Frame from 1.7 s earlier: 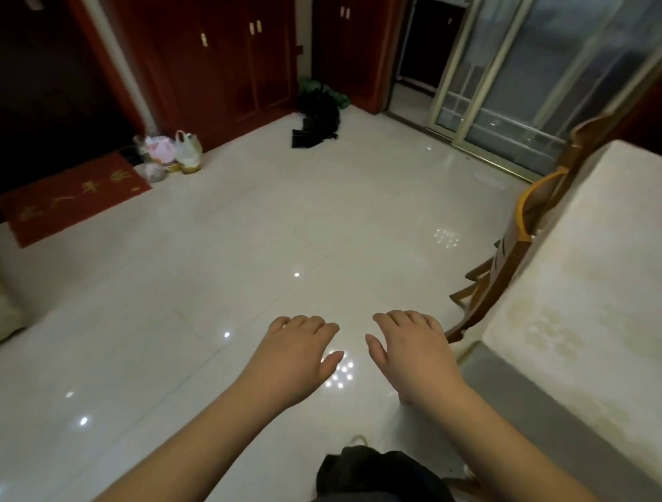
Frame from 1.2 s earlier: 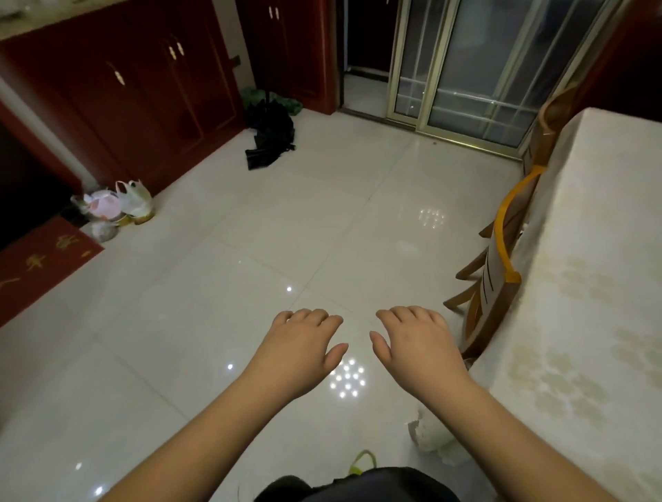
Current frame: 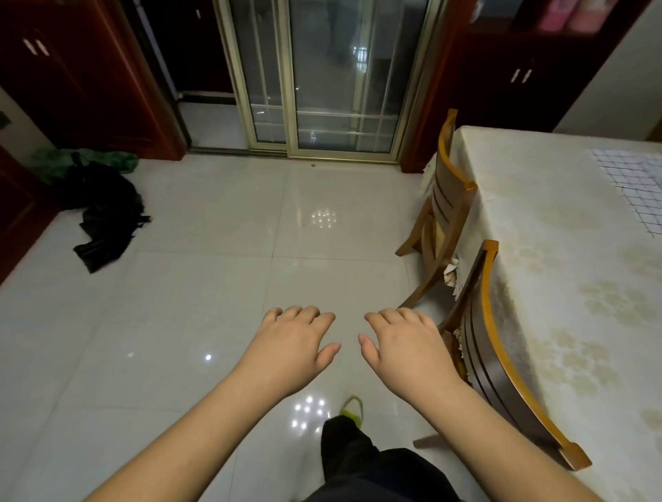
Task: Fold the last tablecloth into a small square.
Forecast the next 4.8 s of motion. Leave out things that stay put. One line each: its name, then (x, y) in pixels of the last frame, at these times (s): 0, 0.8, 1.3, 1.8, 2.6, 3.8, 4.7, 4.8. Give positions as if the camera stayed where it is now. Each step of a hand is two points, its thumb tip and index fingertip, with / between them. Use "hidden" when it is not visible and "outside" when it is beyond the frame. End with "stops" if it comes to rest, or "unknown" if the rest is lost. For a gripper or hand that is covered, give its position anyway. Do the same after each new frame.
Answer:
left hand: (342, 340)/(335, 310) (336, 157)/(339, 159) (327, 99)/(334, 110) (389, 80)/(386, 89) (408, 30)/(412, 37) (506, 22)/(511, 30) (586, 51)/(595, 61) (591, 57)/(599, 67)
right hand: (360, 330)/(364, 311) (357, 168)/(361, 175) (350, 116)/(355, 132) (405, 75)/(407, 89) (423, 24)/(428, 43) (511, 31)/(514, 48) (581, 60)/(585, 75) (587, 64)/(589, 79)

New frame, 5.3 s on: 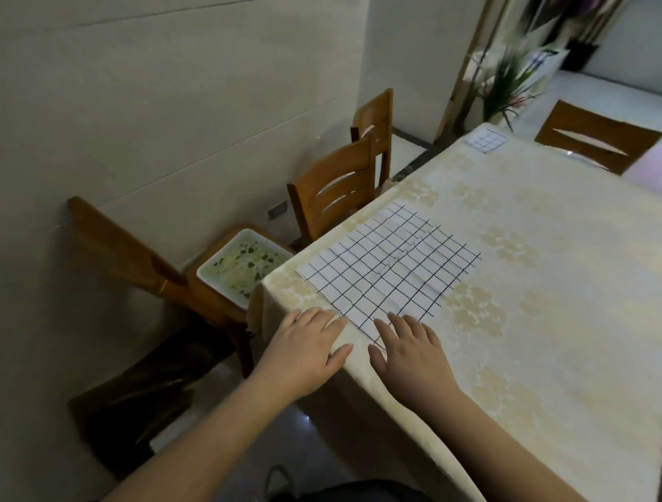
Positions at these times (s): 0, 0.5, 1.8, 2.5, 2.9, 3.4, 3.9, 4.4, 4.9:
white cloth with black grid pattern: (390, 266) (390, 266) (393, 268) (397, 270) (402, 273) (401, 273) (406, 266) (423, 223) (429, 233)
left hand: (348, 345)/(340, 325) (354, 300)/(355, 289) (385, 264)/(392, 251) (372, 258)/(379, 241) (370, 251)/(374, 250) (370, 253)/(372, 251) (378, 241)/(376, 240) (390, 182)/(401, 179) (367, 214)/(370, 217)
right hand: (373, 352)/(384, 345) (394, 310)/(404, 295) (400, 272)/(418, 266) (427, 290)/(450, 284) (434, 294)/(444, 290) (433, 295)/(436, 292) (447, 276)/(448, 280) (493, 248)/(486, 226) (463, 296)/(458, 277)

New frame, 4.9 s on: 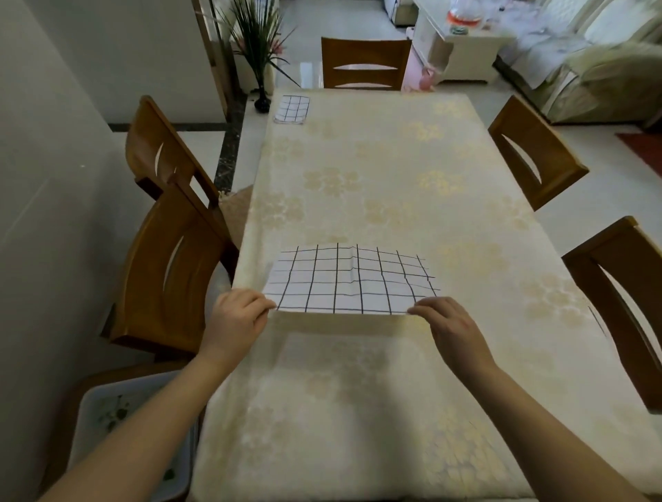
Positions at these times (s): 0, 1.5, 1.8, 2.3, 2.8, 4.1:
white cloth with black grid pattern: (352, 279) (346, 316) (346, 315) (348, 316) (351, 317) (367, 352)
left hand: (268, 309)/(272, 307) (312, 335)/(305, 304) (313, 334)/(305, 304) (328, 297)/(332, 284) (346, 274)/(341, 272) (330, 282)/(327, 270)
right hand: (431, 323)/(415, 309) (392, 308)/(400, 285) (393, 308)/(401, 286) (366, 367)/(364, 351) (364, 365)/(359, 354) (410, 327)/(414, 313)

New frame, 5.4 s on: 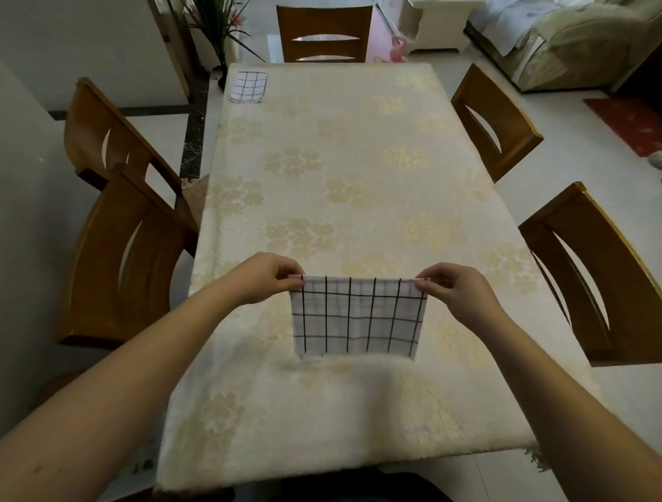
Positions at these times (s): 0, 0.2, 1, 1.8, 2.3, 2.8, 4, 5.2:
white cloth with black grid pattern: (359, 317) (354, 275) (350, 314) (352, 312) (352, 312) (350, 315) (321, 310) (319, 318)
left hand: (303, 282)/(304, 284) (291, 260)/(300, 255) (307, 301)/(303, 285) (344, 326)/(339, 304) (326, 319)/(317, 293) (324, 346)/(331, 330) (285, 305)/(291, 298) (311, 310)/(291, 258)
right hand: (417, 281)/(417, 280) (420, 270)/(418, 265) (394, 309)/(405, 296) (358, 312)/(362, 294) (388, 301)/(396, 284) (395, 310)/(403, 309) (329, 297)/(328, 295) (333, 319)/(337, 317)

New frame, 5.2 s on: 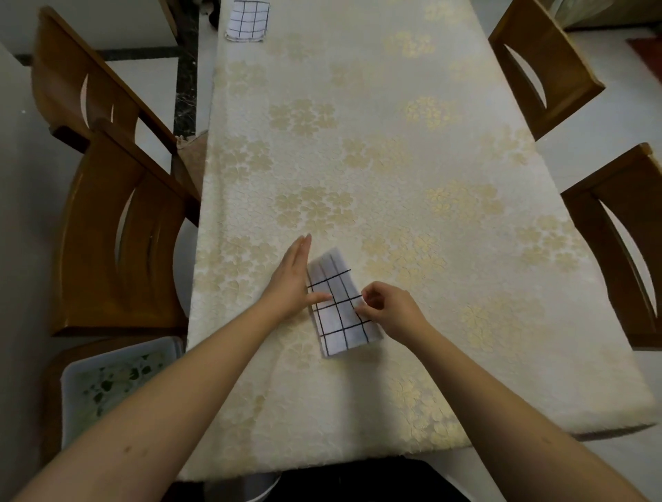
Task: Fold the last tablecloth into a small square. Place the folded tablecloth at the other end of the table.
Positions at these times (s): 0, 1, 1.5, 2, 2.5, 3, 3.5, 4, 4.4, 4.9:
white cloth with black grid pattern: (340, 303) (367, 325) (421, 366) (588, 433) outside outside outside outside outside outside
left hand: (332, 294)/(308, 235) (322, 311)/(323, 298) (360, 341)/(359, 308) (521, 376)/(518, 346) outside outside outside outside outside outside
right hand: (356, 305)/(361, 302) (415, 310)/(407, 313) (501, 378)/(490, 367) outside outside outside outside outside outside outside

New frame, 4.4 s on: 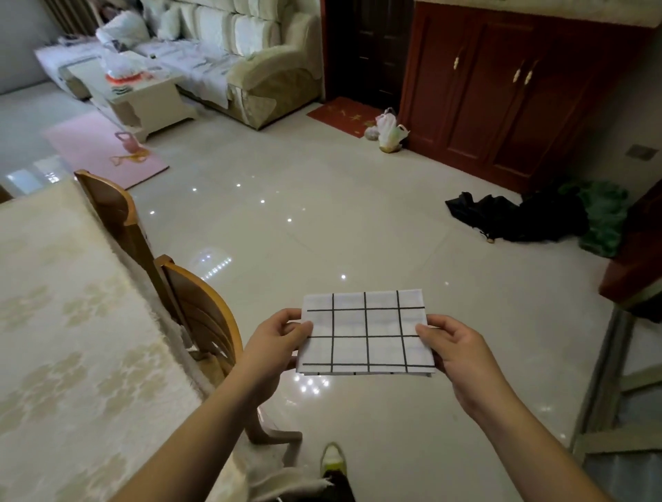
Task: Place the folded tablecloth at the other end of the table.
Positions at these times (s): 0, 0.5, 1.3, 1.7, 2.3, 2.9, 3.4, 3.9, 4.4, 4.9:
white cloth with black grid pattern: (365, 332) (320, 253) (284, 178) (253, 167) (186, 148) (162, 128) (133, 121) (91, 113) (69, 103) (32, 99)
left hand: (311, 321)/(315, 314) (274, 247)/(277, 242) (253, 183)/(250, 182) (222, 173)/(221, 172) (158, 156)/(151, 153) (139, 139)/(137, 140) (111, 131)/(105, 130) (68, 124)/(61, 123) (49, 111)/(39, 111) (12, 107)/(7, 109)
right hand: (416, 327)/(416, 317) (362, 244)/(360, 241) (309, 164)/(306, 163) (273, 152)/(271, 155) (206, 134)/(204, 135) (176, 113)/(172, 110) (147, 108)/(141, 106) (104, 101)/(99, 99) (81, 92)/(77, 91) (43, 87)/(38, 86)

